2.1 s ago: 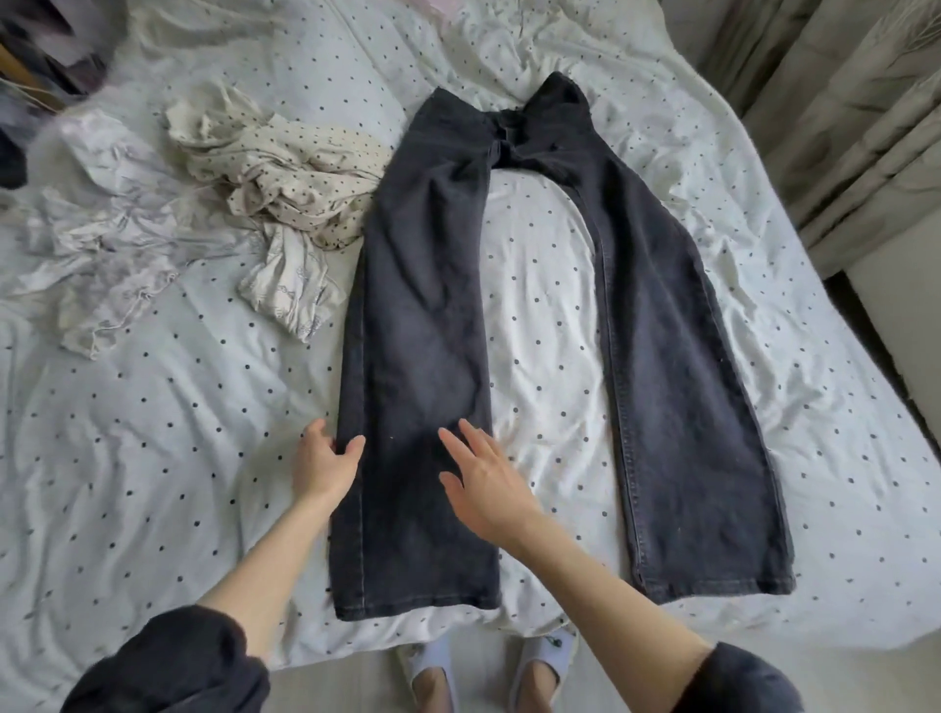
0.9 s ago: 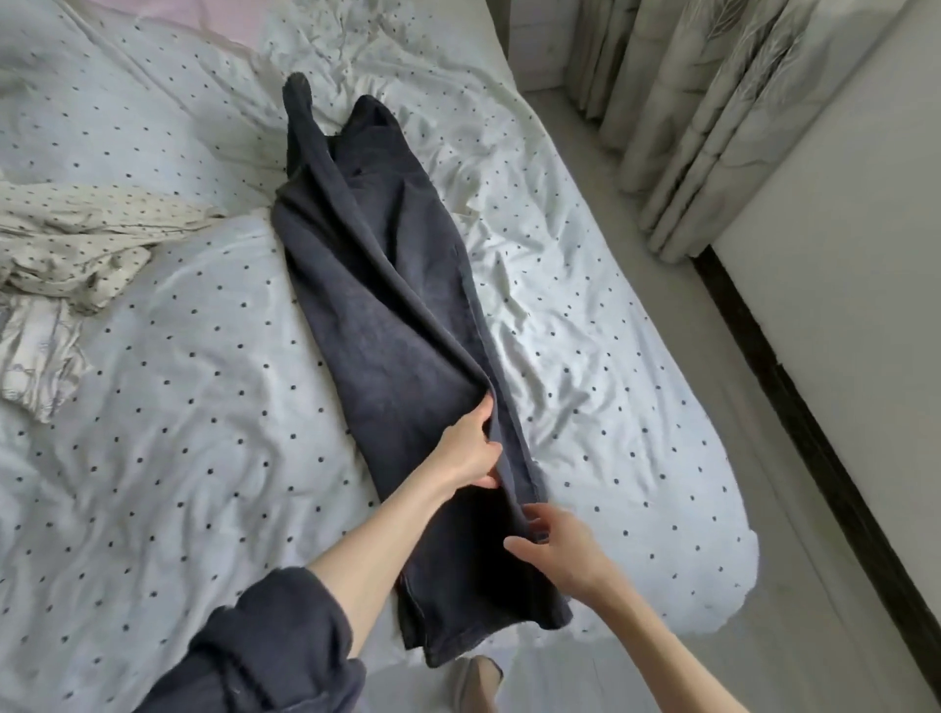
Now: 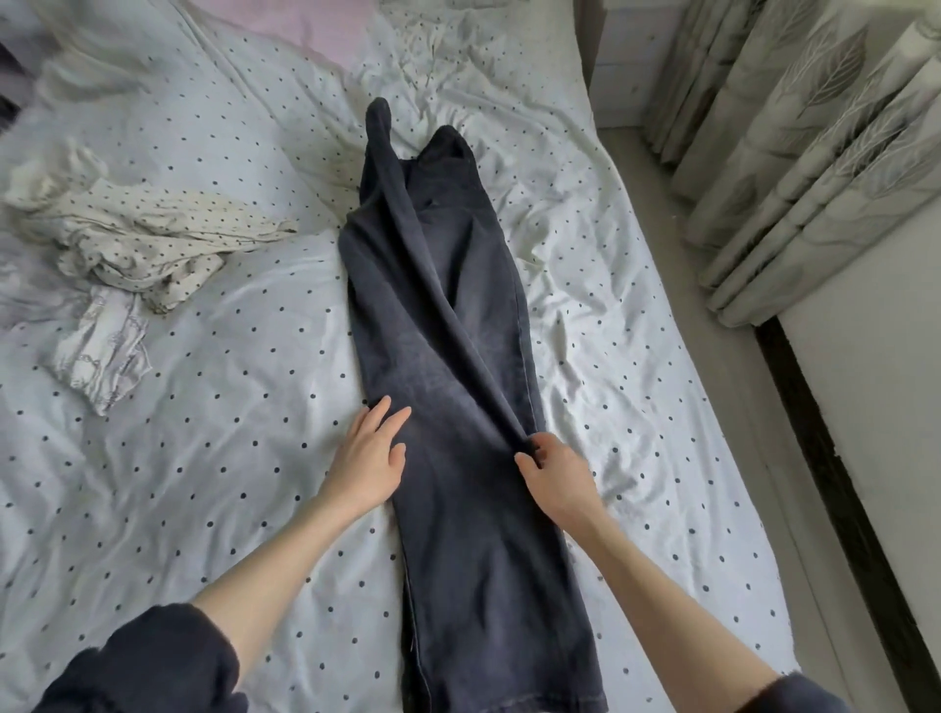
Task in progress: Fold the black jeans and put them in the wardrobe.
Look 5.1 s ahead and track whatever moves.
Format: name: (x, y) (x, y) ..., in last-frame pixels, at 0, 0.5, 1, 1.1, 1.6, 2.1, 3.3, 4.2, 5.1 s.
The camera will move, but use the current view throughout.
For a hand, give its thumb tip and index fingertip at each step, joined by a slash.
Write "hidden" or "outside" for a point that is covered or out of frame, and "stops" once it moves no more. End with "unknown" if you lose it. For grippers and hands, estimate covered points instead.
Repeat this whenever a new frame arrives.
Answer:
black jeans: (456, 412) (435, 334) (459, 294) (457, 284) (452, 294) (455, 276) (466, 388) (469, 416) (459, 344)
left hand: (397, 438)/(402, 399) (364, 309)/(367, 278) (409, 242)/(407, 217) (413, 233)/(407, 210) (411, 209)/(390, 184) (428, 234)/(415, 215) (438, 541)/(418, 486) (422, 653)/(415, 643) (437, 546)/(446, 485)
right hand: (522, 451)/(529, 434) (420, 269)/(442, 261) (505, 257)/(512, 274) (497, 231)/(504, 256) (455, 189)/(466, 195) (487, 199)/(486, 211) (561, 544)/(566, 562) (572, 662)/(578, 685) (510, 517)/(509, 477)

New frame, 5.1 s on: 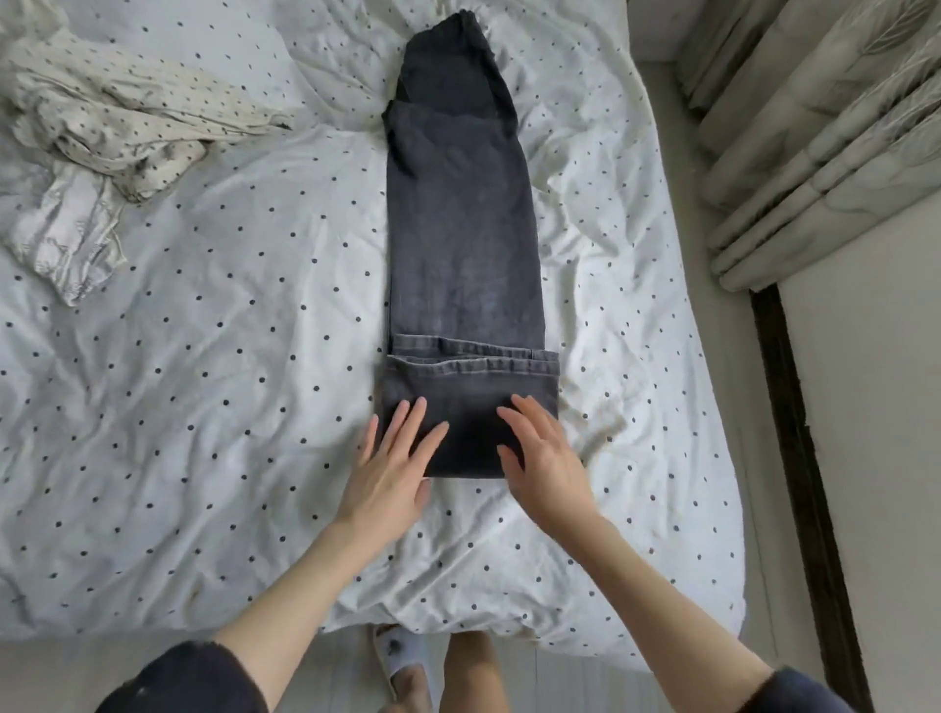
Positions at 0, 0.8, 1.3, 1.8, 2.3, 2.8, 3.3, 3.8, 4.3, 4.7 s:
black jeans: (463, 272) (465, 259) (459, 175) (455, 190) (457, 147) (471, 217) (458, 438) (500, 340) (487, 306) (486, 310)
left hand: (424, 471)/(437, 414) (398, 454)/(448, 421) (399, 200)/(422, 187) (429, 361)/(444, 279) (401, 292)/(431, 241) (409, 434)/(446, 368) (367, 643)/(436, 600) (418, 409)/(462, 351) (445, 419)/(443, 358) (450, 484)/(442, 416)
right hand: (500, 449)/(503, 411) (525, 466)/(490, 431) (542, 229)/(527, 206) (506, 354)/(493, 288) (540, 275)/(520, 259) (597, 406)/(560, 382) (534, 696)/(505, 658) (559, 435)/(568, 424) (491, 477)/(503, 410) (486, 484)/(502, 413)

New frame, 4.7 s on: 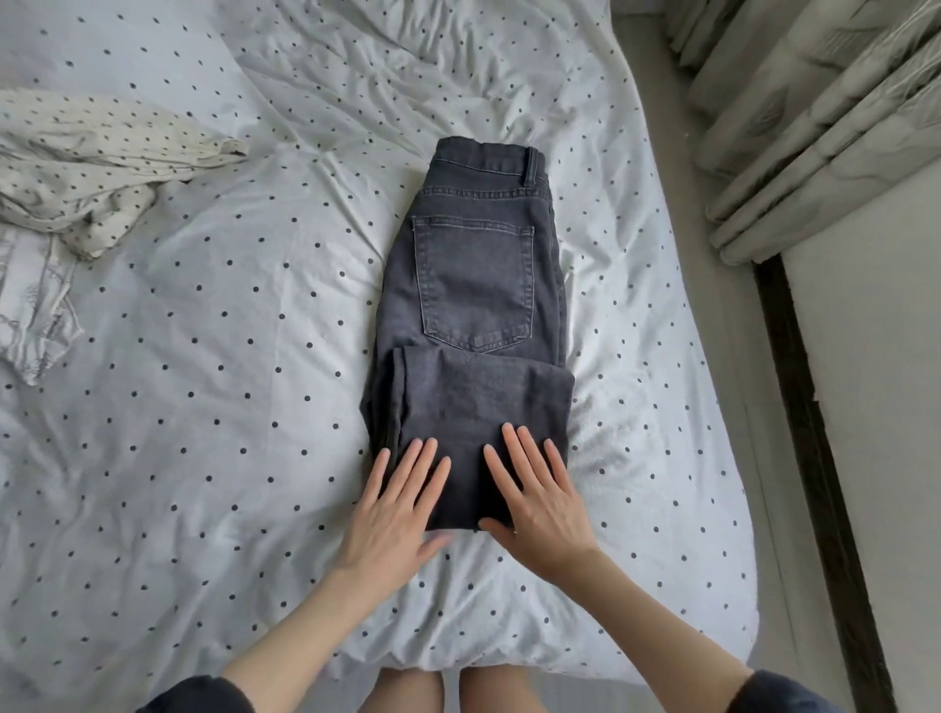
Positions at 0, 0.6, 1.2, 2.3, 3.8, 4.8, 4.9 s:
black jeans: (473, 345) (473, 347) (478, 464) (470, 361) (477, 371) (455, 408) (456, 409)
left hand: (449, 537)/(436, 463) (392, 521)/(403, 512) (400, 536)/(389, 540) (451, 379)/(449, 338) (394, 412)/(375, 415) (371, 403)/(375, 395) (373, 398)/(375, 390)
right hand: (486, 535)/(498, 456) (551, 582)/(528, 512) (587, 544)/(548, 536) (480, 386)/(485, 336) (495, 307)/(517, 264) (524, 365)/(527, 370) (525, 373)/(525, 369)

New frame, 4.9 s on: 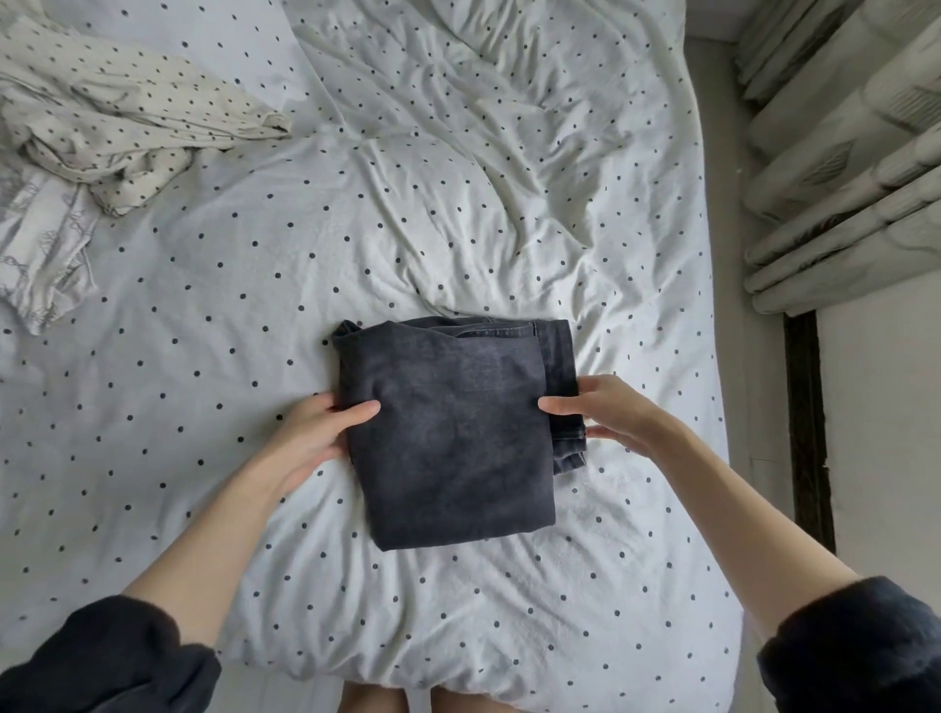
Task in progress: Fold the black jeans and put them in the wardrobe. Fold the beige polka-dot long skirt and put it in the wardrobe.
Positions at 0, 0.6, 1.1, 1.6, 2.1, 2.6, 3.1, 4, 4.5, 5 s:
black jeans: (459, 431) (535, 482) outside hidden hidden hidden hidden hidden hidden hidden
left hand: (376, 405)/(379, 396) (458, 394)/(457, 381) outside unknown
right hand: (537, 407)/(536, 401) (668, 541)/(679, 519) outside unknown

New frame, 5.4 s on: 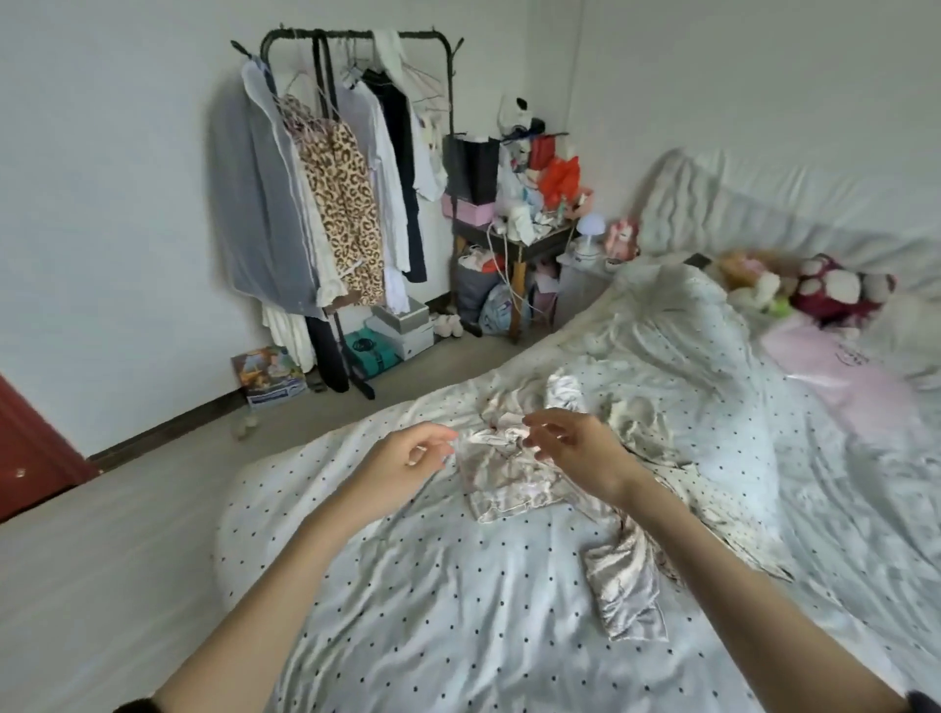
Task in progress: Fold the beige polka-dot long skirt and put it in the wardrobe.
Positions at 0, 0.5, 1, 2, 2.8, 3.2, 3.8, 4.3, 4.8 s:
beige polka-dot long skirt: (669, 478) (669, 478) (659, 495) (726, 486) (659, 554) (752, 547) (756, 529) (781, 497) (818, 464)
left hand: (447, 443)/(465, 437) (536, 463)/(545, 463) (603, 472)/(611, 443) (727, 343)/(733, 346) (736, 417)/(744, 418) (824, 455)/(833, 414) (863, 391)/(867, 395) (755, 346)/(782, 342) (797, 250)/(801, 244)
right hand: (531, 427)/(519, 417) (633, 462)/(633, 444) (668, 460)/(668, 466) (899, 410)/(870, 394) (707, 553)/(767, 580) (866, 481)/(895, 504) (864, 561)/(863, 573) outside outside

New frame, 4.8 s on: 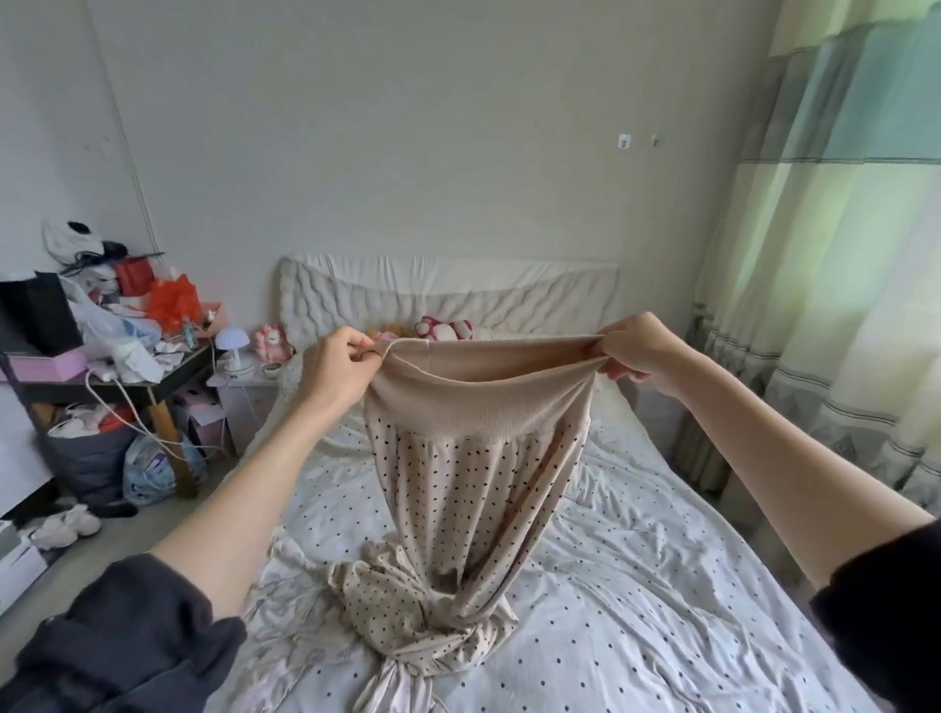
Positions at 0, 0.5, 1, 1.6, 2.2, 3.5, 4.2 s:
beige polka-dot long skirt: (470, 492) (518, 326) (553, 361) (510, 442) (470, 468) (505, 275) (592, 312)
left hand: (374, 352)/(373, 348) (402, 126)/(426, 122) (460, 207)/(534, 161) (425, 343)/(405, 346) (348, 328)/(355, 306) outside outside
right hand: (606, 353)/(589, 362) (695, 74)/(694, 72) (674, 181)/(699, 185) (615, 269)/(631, 277) (605, 328)/(589, 343) outside outside

